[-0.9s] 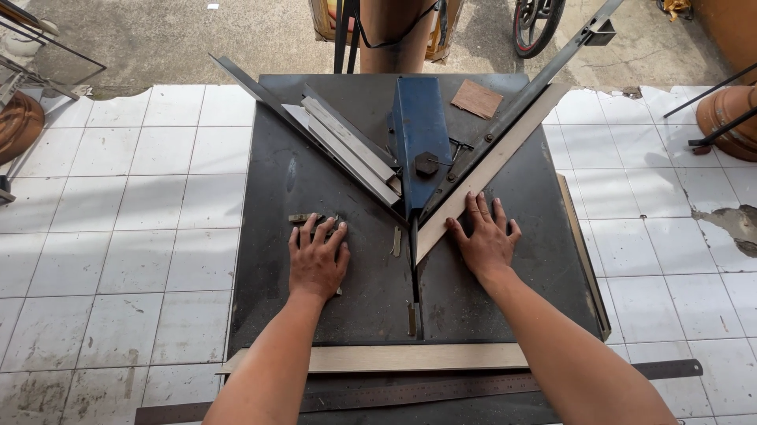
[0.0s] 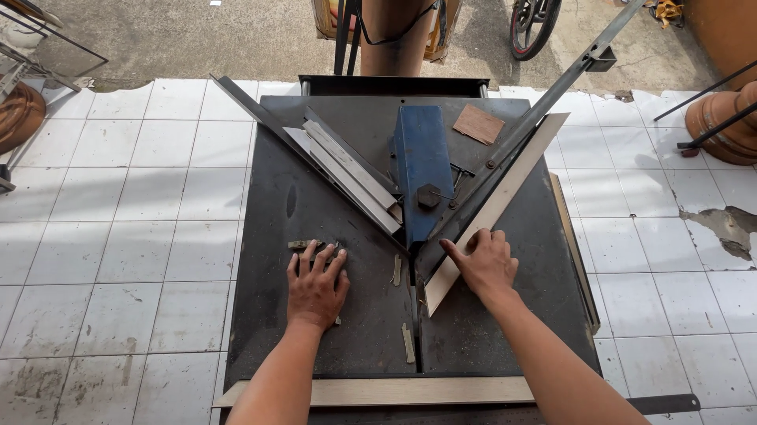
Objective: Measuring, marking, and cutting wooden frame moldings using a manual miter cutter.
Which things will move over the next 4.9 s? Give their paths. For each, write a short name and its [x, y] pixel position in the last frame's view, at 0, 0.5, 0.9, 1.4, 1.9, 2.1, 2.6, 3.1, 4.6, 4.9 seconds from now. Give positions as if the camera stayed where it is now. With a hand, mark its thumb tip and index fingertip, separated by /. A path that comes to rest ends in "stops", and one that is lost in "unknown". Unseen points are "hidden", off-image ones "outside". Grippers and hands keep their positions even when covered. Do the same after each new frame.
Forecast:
light wooden frame molding: [497, 208] [503, 211] [501, 201] [497, 193] [495, 194] [494, 194] [495, 194] [496, 194] [493, 185] [495, 192]
right hand: [445, 240]/[472, 247] [462, 250]/[486, 238] [454, 229]/[470, 225] [467, 230]/[484, 210] [454, 238]/[480, 214] [453, 239]/[479, 215] [453, 241]/[479, 216] [454, 240]/[478, 214] [452, 229]/[477, 206] [454, 236]/[477, 213]

